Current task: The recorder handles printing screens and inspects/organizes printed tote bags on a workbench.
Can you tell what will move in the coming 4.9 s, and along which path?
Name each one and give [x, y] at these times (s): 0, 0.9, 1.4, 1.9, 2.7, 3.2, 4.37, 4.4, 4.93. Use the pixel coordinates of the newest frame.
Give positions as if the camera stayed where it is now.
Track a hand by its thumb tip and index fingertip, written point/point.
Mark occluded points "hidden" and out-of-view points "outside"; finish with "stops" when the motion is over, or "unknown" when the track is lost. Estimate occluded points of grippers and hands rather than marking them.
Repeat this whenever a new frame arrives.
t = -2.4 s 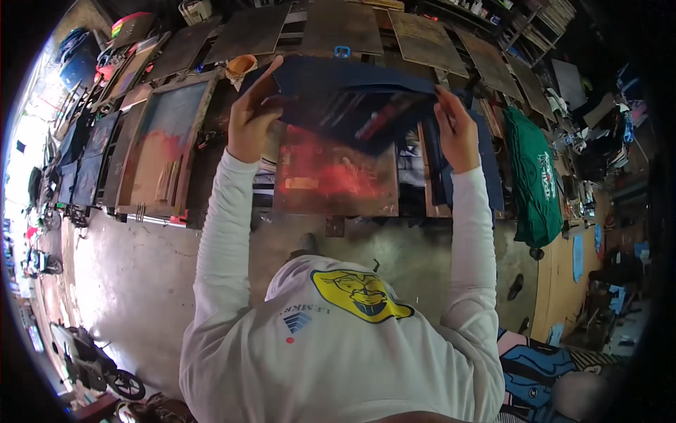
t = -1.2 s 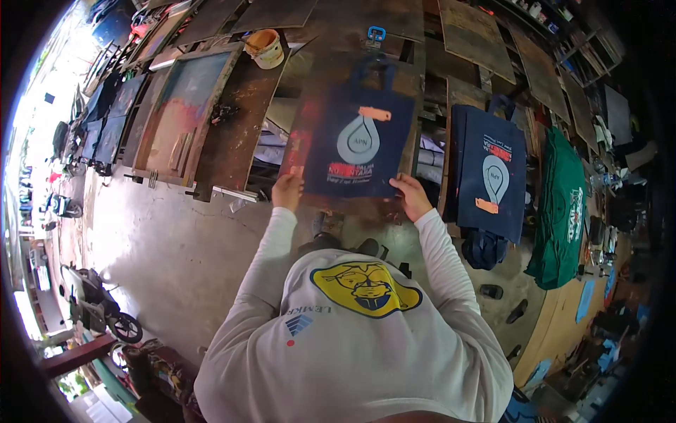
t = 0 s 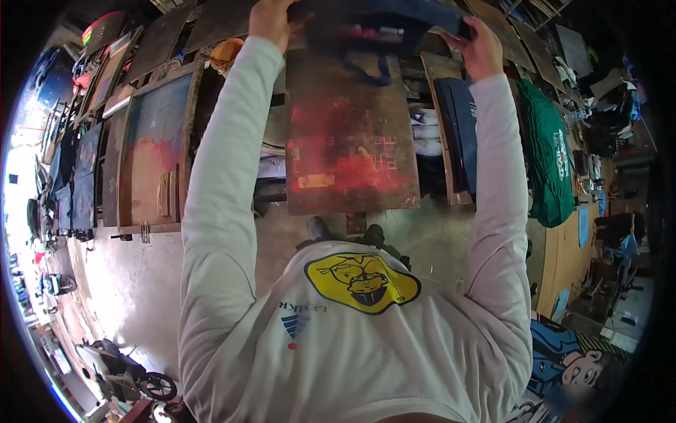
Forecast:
navy tote bag with water-drop print: [375, 25] [346, 118] [343, 125] [341, 131] stops
left hand: outside [304, 166]/[298, 163] [300, 178]/[295, 175] [296, 186]/[291, 186] [298, 188]/[294, 186] [300, 192]/[296, 192] stops
right hand: [466, 21]/[458, 20] [400, 152]/[399, 151] [394, 172]/[393, 172] [392, 179]/[393, 184] [393, 182]/[393, 191] [395, 187]/[397, 191] [396, 186]/[399, 188] stops

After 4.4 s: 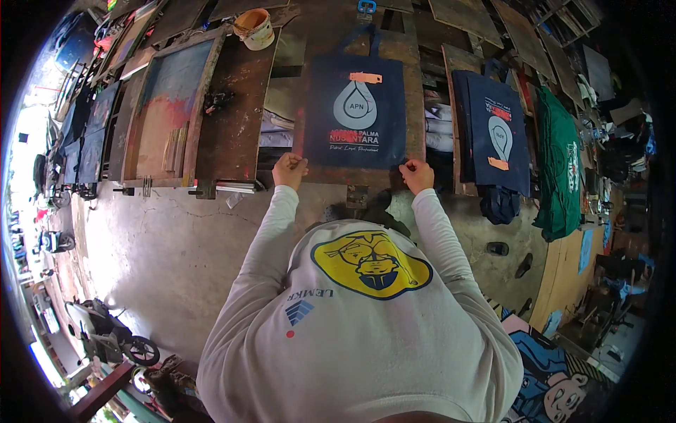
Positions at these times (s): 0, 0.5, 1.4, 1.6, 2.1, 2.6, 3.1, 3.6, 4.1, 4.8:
left hand: [305, 160]/[300, 160] [307, 159]/[299, 158] [334, 160]/[322, 107] [332, 149]/[315, 110] [262, 110]/[287, 98] [353, 170]/[313, 137] [335, 132]/[330, 106] [330, 128]/[333, 104] [287, 23]/[283, 26] [370, 110]/[383, 96]
right hand: [402, 166]/[405, 169] [402, 165]/[408, 168] [380, 159]/[390, 131] [378, 161]/[379, 139] [379, 159]/[382, 146] [373, 141]/[366, 98] [379, 139]/[371, 99] [381, 112]/[383, 106] [368, 120]/[374, 113] [384, 128]/[395, 110]

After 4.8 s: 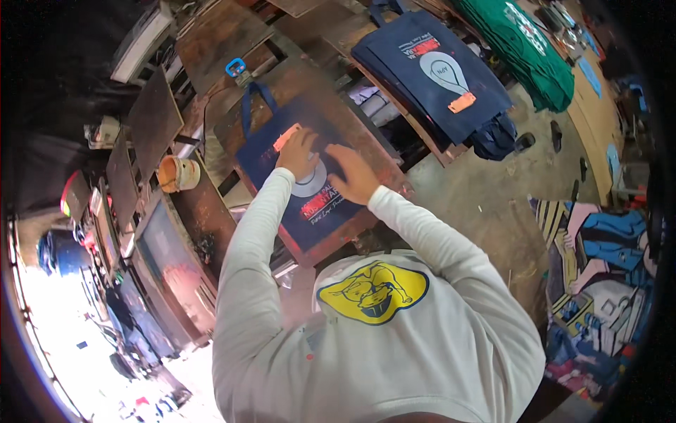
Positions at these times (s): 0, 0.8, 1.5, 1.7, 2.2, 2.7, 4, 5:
left hand: [317, 156]/[316, 135] [329, 150]/[326, 126] [309, 153]/[294, 140] [305, 181]/[275, 170] [313, 180]/[276, 168] [319, 184]/[274, 168] [189, 191]/[209, 146] [277, 146]/[259, 136]
right hand: [336, 173]/[330, 152] [345, 183]/[345, 158] [347, 182]/[347, 156] [347, 184]/[344, 156] [315, 155]/[311, 153] [309, 134]/[304, 129] [319, 152]/[312, 128] [319, 155]/[312, 128]

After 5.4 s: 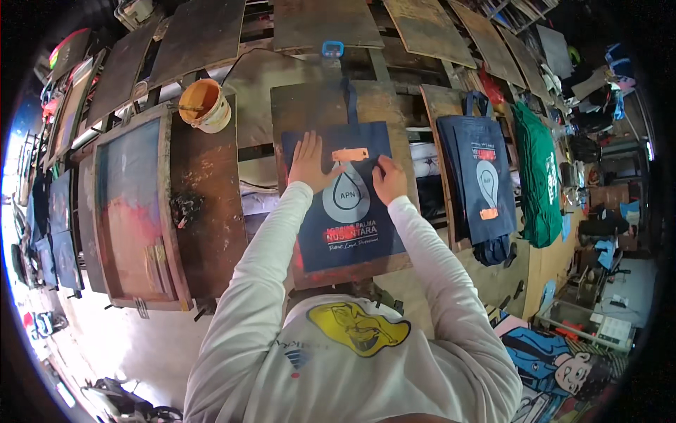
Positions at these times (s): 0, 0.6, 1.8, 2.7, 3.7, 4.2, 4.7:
left hand: [343, 167]/[316, 134] [353, 171]/[325, 136] [339, 166]/[319, 137] [328, 224]/[309, 206] [356, 247]/[320, 208] [393, 124]/[374, 124] [351, 232]/[346, 218]
right hand: [374, 168]/[379, 153] [330, 88]/[335, 86] [359, 203]/[366, 181] [366, 228]/[372, 197] [377, 209]/[386, 187] [380, 247]/[384, 228] [380, 234]/[380, 221]

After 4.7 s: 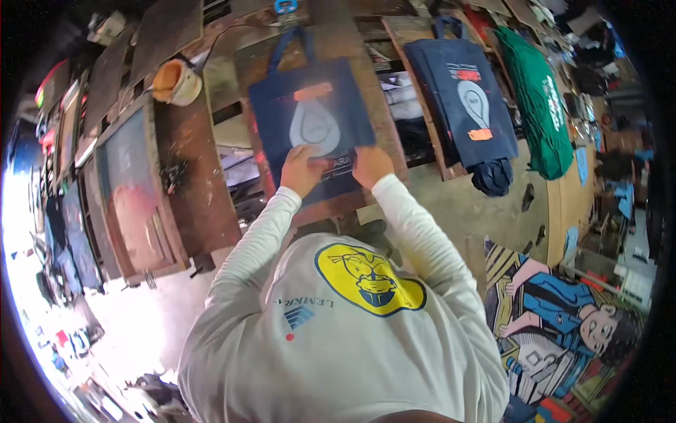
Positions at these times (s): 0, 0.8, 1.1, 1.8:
left hand: [323, 166]/[317, 153] [316, 183]/[280, 152] [320, 183]/[278, 151] [259, 118]/[250, 110]
right hand: [356, 166]/[356, 153] [335, 174]/[336, 131] [339, 180]/[347, 128] [338, 167]/[346, 129]

